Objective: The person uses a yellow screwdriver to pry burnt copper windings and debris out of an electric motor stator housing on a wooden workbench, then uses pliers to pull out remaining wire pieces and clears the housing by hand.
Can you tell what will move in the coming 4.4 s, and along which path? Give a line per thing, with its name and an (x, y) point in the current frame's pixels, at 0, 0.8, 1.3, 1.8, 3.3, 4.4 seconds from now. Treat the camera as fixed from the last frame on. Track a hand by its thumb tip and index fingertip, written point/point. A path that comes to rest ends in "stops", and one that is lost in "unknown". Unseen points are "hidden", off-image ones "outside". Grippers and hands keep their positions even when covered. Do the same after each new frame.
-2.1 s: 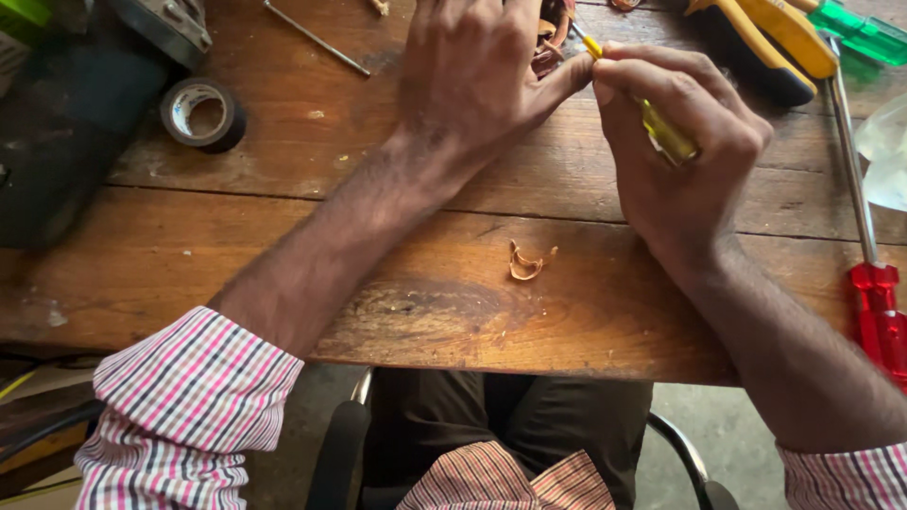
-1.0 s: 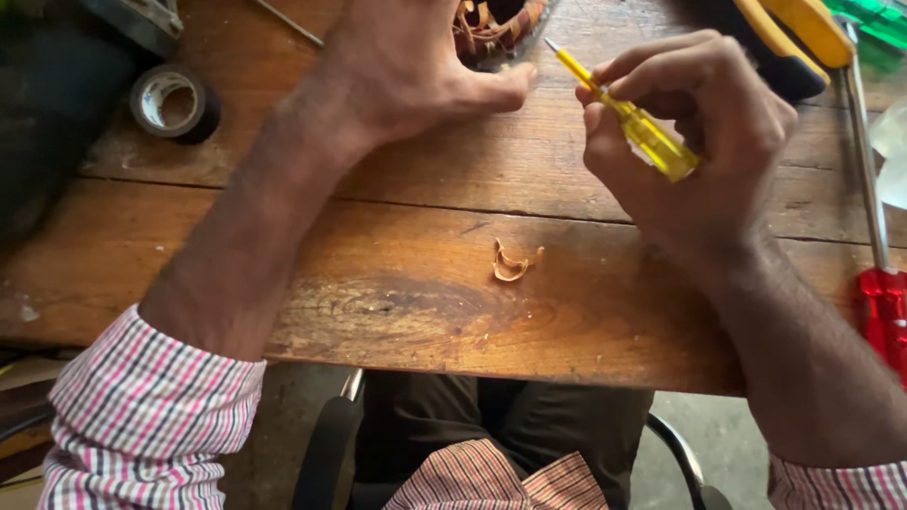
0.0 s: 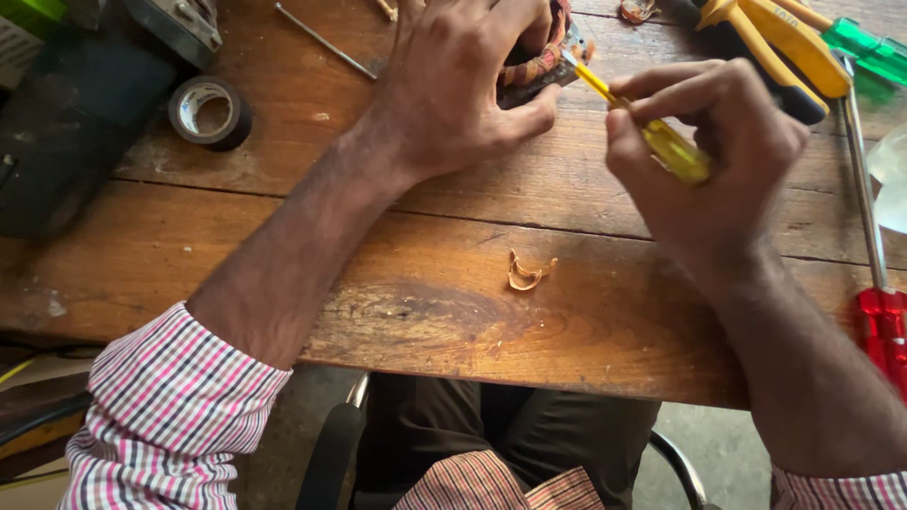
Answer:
small yellow screwdriver: (642, 122) (641, 123) (635, 117) (641, 118) (642, 118) (709, 84)
motor stator with copper windings: (527, 45) (523, 39) (524, 42) (524, 39) (525, 42) (522, 16)
left hand: (548, 96)/(530, 42) (536, 95)/(525, 56) (547, 107)/(505, 69) (538, 100)/(501, 69) (559, 103)/(514, 75) (589, 81)/(593, 48)
right hand: (624, 117)/(652, 116) (619, 118)/(641, 115) (609, 123)/(621, 87) (619, 111)/(603, 102) (623, 104)/(621, 93) (711, 76)/(705, 43)

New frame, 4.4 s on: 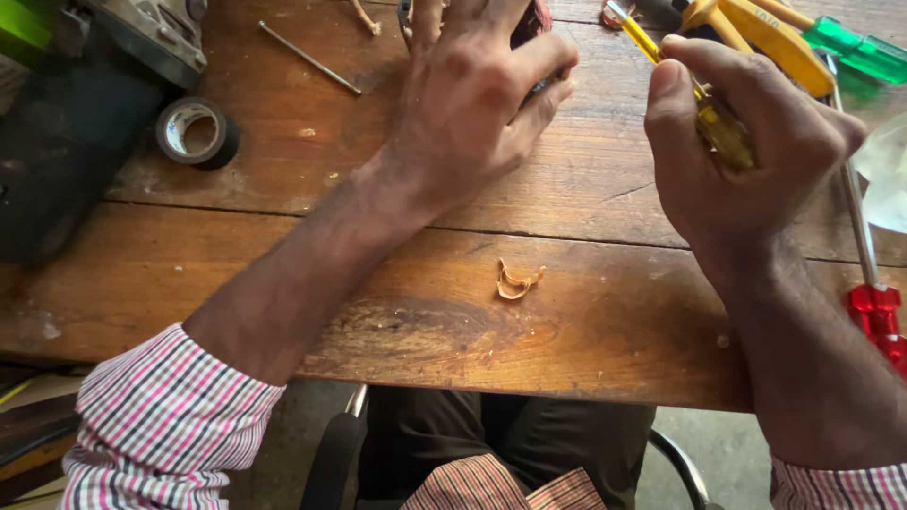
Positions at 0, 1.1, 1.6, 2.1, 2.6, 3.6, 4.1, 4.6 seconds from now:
small yellow screwdriver: (687, 92) (621, 136) (609, 140) (578, 137) (565, 138) (618, 68) (609, 20) (685, 102)
motor stator with copper windings: (503, 28) (513, 62) (501, 59) (506, 49) (517, 32) (505, 37) stops
left hand: (572, 90)/(574, 58) (539, 14)/(535, 50) (536, 20)/(528, 12) outside outside outside outside outside
right hand: (689, 83)/(682, 52) (594, 112)/(597, 107) (598, 157)/(595, 156) (565, 154)/(582, 159) (548, 137)/(568, 140) (584, 88)/(610, 57) (596, 54)/(623, 15) (641, 103)/(676, 74)

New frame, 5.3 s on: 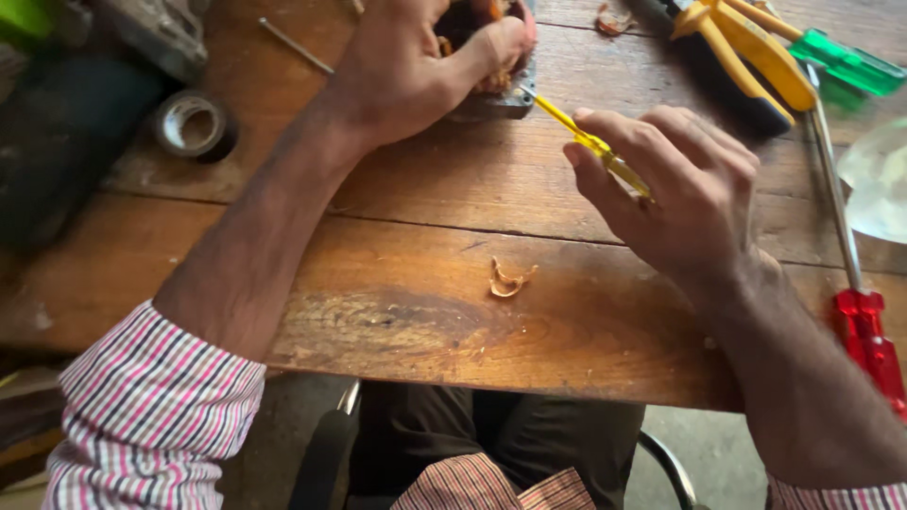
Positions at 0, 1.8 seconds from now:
small yellow screwdriver: (595, 146) (605, 112)
yellow and black pliers: (720, 38) (644, 159)
left hand: (518, 28)/(510, 44) (524, 33)/(535, 55)
right hand: (580, 141)/(597, 113) (662, 215)/(693, 170)

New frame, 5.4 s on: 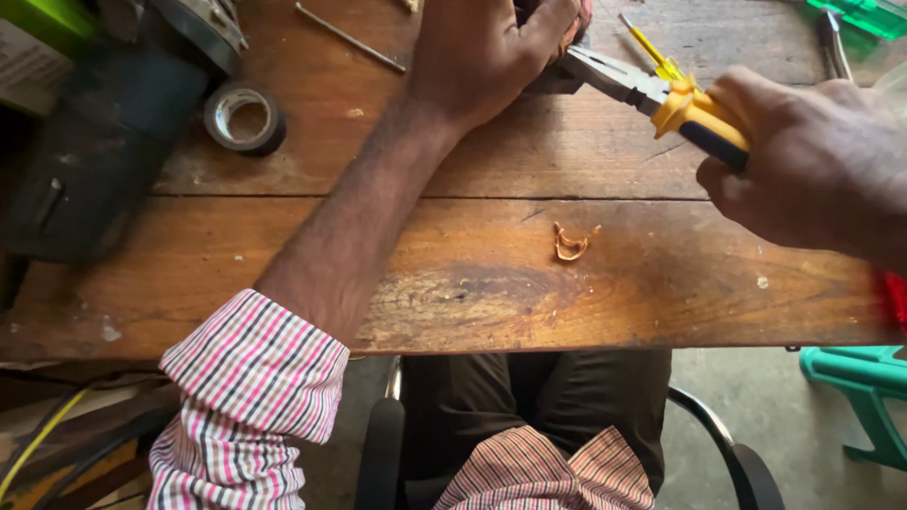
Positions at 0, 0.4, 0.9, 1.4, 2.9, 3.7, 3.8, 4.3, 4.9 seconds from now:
motor stator with copper windings: (546, 35) (548, 30) (547, 14) (550, 16) (543, 43) (552, 35) (554, 35) (554, 33) (567, 25)
yellow and black pliers: (683, 111) (660, 157) (603, 168) (650, 141) (697, 139) (677, 161) (669, 181) (809, 159) (805, 21)
left hand: outside/(579, 15) outside/(564, 8) outside outside (570, 3)/(538, 18) outside/(554, 17) (575, 1)/(554, 12) outside/(537, 13) (606, 54)/(578, 59)
right hand: (705, 171)/(716, 117) (660, 241)/(651, 220) (606, 223)/(568, 206) (648, 205)/(624, 187) (680, 196)/(705, 151) (688, 210)/(677, 212) (671, 217)/(652, 228) (782, 185)/(755, 176) (745, 78)/(828, 7)

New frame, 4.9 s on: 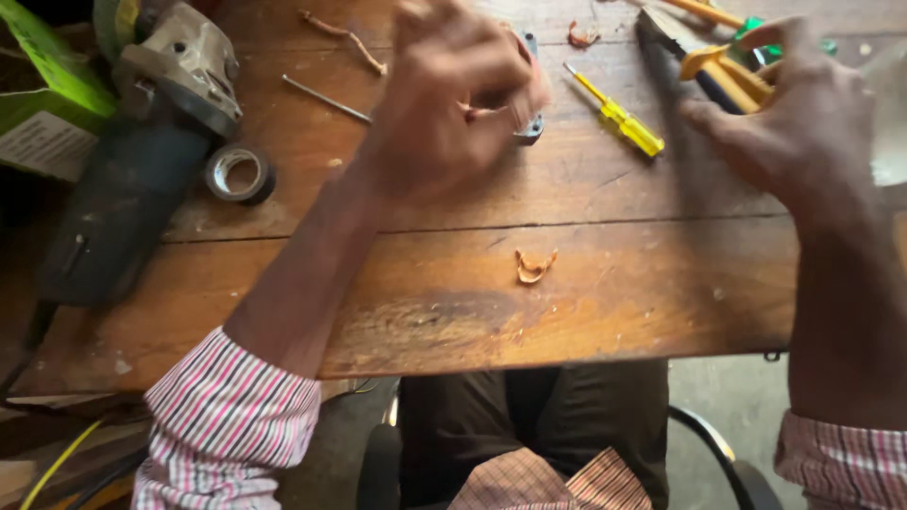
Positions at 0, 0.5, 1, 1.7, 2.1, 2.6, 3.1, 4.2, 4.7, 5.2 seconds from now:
small yellow screwdriver: (618, 115) (618, 115) (618, 115) (574, 141) (575, 140) (578, 146) (581, 151) (607, 140) (585, 140) (586, 142)
motor stator with copper windings: (503, 85) (485, 77) stops
yellow and black pliers: (713, 68) (664, 66) stops
left hand: (538, 106)/(517, 111) (514, 176)/(502, 164) (522, 155)/(509, 142) (525, 166)/(513, 161) (523, 165)/(513, 155) (525, 167)/(511, 159) (485, 114)/(473, 69) (485, 114)/(466, 115) (497, 142)/(487, 106) (498, 136)/(482, 102)
right hand: (687, 113)/(751, 48) (696, 88)/(713, 63) (627, 120)/(640, 104) (578, 149)/(579, 132) (571, 148)/(573, 131) (575, 152)/(578, 131) (570, 157)/(573, 140) (587, 130)/(604, 125) (568, 143)/(583, 122) (571, 149)/(580, 127)

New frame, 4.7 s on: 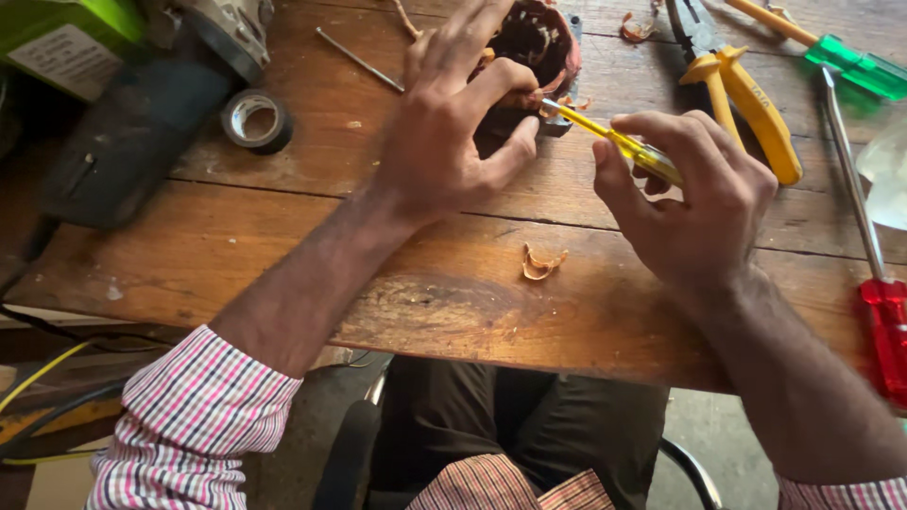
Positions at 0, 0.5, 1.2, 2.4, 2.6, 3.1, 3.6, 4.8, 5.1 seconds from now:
small yellow screwdriver: (621, 143) (621, 146) (635, 147) (650, 138) (635, 144) (632, 131) (646, 128) (691, 144) (693, 144)
motor stator with copper windings: (524, 62) (524, 61) (525, 64) (516, 60) (518, 59) (517, 57) (516, 56) (534, 101) (533, 102)
small orange winding scrap: hidden hidden hidden (527, 105) (534, 96) (535, 140) (578, 156) stops
left hand: (528, 133)/(523, 93) (530, 127)/(519, 87) (525, 124)/(515, 83) (530, 95)/(519, 91) (524, 103)/(513, 95) (526, 151)/(504, 134) (523, 137)/(514, 121) (508, 116)/(505, 102) (467, 97)/(457, 105)
right hand: (601, 143)/(622, 123) (604, 150)/(618, 128) (625, 151)/(626, 131) (650, 130)/(653, 106) (631, 144)/(637, 125) (625, 135)/(623, 119) (638, 129)/(657, 114) (666, 143)/(679, 122) (670, 143)/(684, 121)

